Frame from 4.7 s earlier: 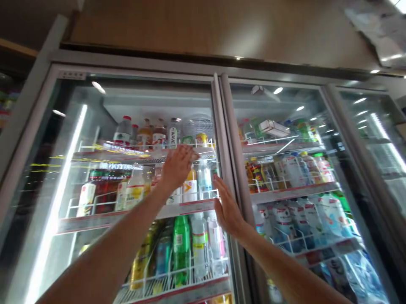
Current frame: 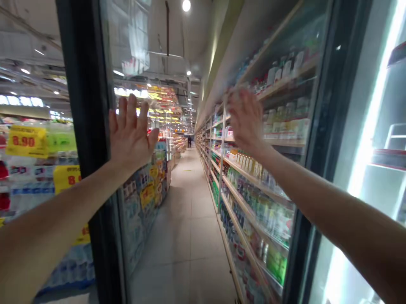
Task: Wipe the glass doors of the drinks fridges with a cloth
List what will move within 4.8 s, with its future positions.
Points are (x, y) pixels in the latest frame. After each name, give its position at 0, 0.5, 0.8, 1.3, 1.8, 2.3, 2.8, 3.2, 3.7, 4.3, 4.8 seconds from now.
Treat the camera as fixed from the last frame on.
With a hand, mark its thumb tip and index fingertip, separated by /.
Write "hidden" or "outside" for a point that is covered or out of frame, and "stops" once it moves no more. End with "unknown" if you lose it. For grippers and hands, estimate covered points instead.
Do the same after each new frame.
black-framed glass fridge door: (213, 160) (224, 147) (221, 148) (216, 160) (209, 147) (215, 152) (214, 150) (206, 147) (202, 144) (209, 150) (210, 151)
small whitish cloth: (239, 98) (157, 97) (128, 149) (186, 125) (239, 112) (231, 121) (178, 122) (282, 126) (246, 139) (241, 158) (299, 164)
left hand: (158, 132)/(146, 103) (146, 167)/(146, 146) (109, 185)/(106, 160) (154, 182)/(152, 162) (155, 179)/(151, 161) (158, 180)/(151, 162) (155, 181)/(143, 162) (158, 183)/(150, 163) (179, 185)/(175, 164) stops
right hand: (233, 117)/(232, 101) (167, 123)/(151, 112) (142, 160)/(127, 154) (192, 154)/(177, 144) (220, 130)/(219, 112) (216, 135)/(215, 118) (178, 139)/(170, 123) (262, 137)/(266, 125) (239, 157)/(239, 141) (234, 174)/(233, 159) (276, 170)/(281, 157)

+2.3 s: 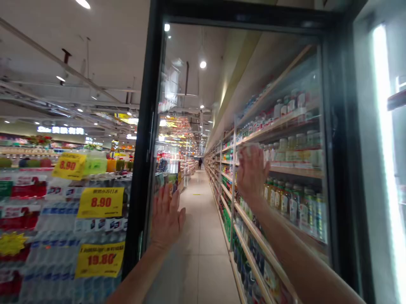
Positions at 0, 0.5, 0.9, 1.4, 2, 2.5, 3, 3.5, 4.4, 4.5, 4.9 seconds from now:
black-framed glass fridge door: (235, 182) (234, 180) (227, 178) (223, 174) (229, 180) (230, 181) (233, 184) (232, 188) (237, 188) stops
small whitish cloth: (249, 155) (203, 155) (298, 158) (264, 170) (260, 188) (322, 196) (277, 193) (232, 231) (194, 266) (191, 249) (161, 243)
left hand: (182, 207)/(179, 190) (180, 209)/(174, 191) (183, 211)/(180, 192) (202, 214)/(201, 193) (202, 213)/(202, 194) (203, 214)/(202, 194) (176, 235)/(174, 216) (176, 236)/(174, 217) (166, 251)/(170, 228) (160, 265)/(168, 241) (146, 280)/(150, 256)
right hand: (235, 167)/(234, 152) (202, 170)/(196, 156) (278, 168)/(281, 156) (258, 187)/(257, 172) (254, 205)/(252, 189) (298, 202)/(301, 188) (257, 213)/(262, 195) (238, 251)/(232, 233) (209, 258)/(194, 250) (200, 252)/(187, 244) (171, 245)/(157, 234)

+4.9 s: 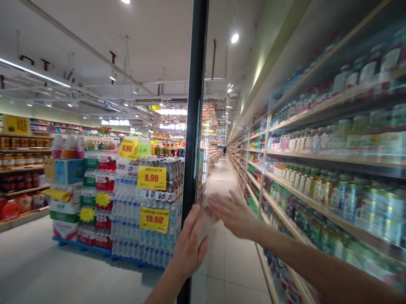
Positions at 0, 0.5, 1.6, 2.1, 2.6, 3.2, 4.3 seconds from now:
black-framed glass fridge door: (292, 169) (293, 160) (273, 147) (284, 151) (278, 149) (271, 154) (268, 163)
small whitish cloth: (211, 208) (235, 117) (347, 92) (387, 106) (388, 138) outside (299, 201)
left hand: (202, 232)/(206, 214) (218, 196)/(219, 178) (224, 163)/(224, 144) (227, 161)/(225, 142) (251, 158)/(250, 138) (254, 186)/(259, 169) (257, 185)/(258, 169)
right hand: (219, 211)/(207, 200) (232, 138)/(224, 124) (349, 110)/(347, 98) (346, 132)/(353, 110) (370, 160)/(373, 141) (375, 187)/(391, 169) (307, 216)/(304, 198)

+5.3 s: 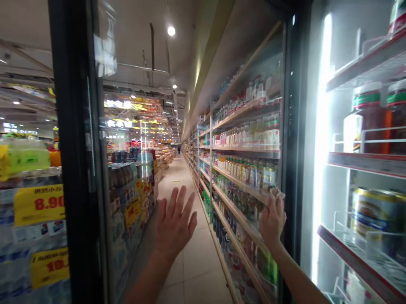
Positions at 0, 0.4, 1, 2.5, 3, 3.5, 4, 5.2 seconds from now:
black-framed glass fridge door: (193, 165) (197, 168) (202, 170) (204, 163) (207, 164) (202, 162) stops
small whitish cloth: (274, 197) (244, 200) (198, 226) (182, 196) (204, 158) (199, 166) (263, 132) (217, 122)
left hand: (194, 212)/(195, 194) (192, 210)/(193, 193) (167, 223)/(164, 207) (165, 219)/(163, 203) (164, 220)/(162, 204) (164, 218)/(163, 202) (178, 175)/(178, 157) (177, 175)/(177, 159)
right hand: (260, 209)/(267, 195) (236, 218)/(235, 202) (212, 236)/(201, 230) (197, 196)/(188, 186) (205, 178)/(200, 166) (205, 181)/(199, 169) (251, 145)/(256, 131) (219, 137)/(213, 124)

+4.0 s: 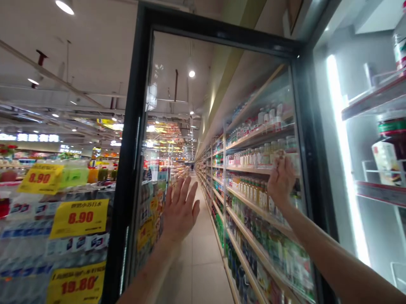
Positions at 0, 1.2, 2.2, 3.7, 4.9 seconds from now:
black-framed glass fridge door: (219, 186) (219, 188) (226, 185) (223, 192) (230, 194)
small whitish cloth: (280, 159) (233, 150) (220, 161) (203, 254) (207, 240)
left hand: (196, 200)/(198, 182) (195, 200)/(196, 185) (223, 167)/(222, 155) (193, 266)/(205, 249) (199, 248)/(205, 228)
right hand: (268, 171)/(272, 157) (235, 163)/(229, 151) (248, 170)/(253, 153) (232, 186)/(234, 168) (234, 189)/(234, 171)

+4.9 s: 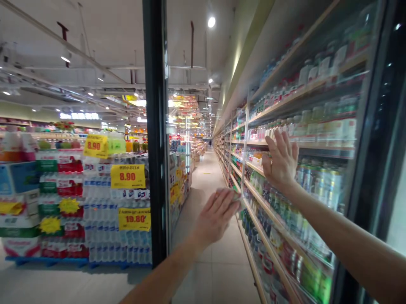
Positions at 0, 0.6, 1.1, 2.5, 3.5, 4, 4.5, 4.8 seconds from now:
small whitish cloth: (231, 199) (195, 138) (223, 168) (225, 157) (177, 165) (232, 160) (210, 130) (218, 133)
left hand: (223, 205)/(230, 189) (213, 163)/(211, 143) (216, 176)/(217, 157) (226, 172)/(230, 155) (198, 186)/(193, 170) (230, 170)/(233, 152) (228, 151)/(226, 133) (226, 147)/(226, 129)

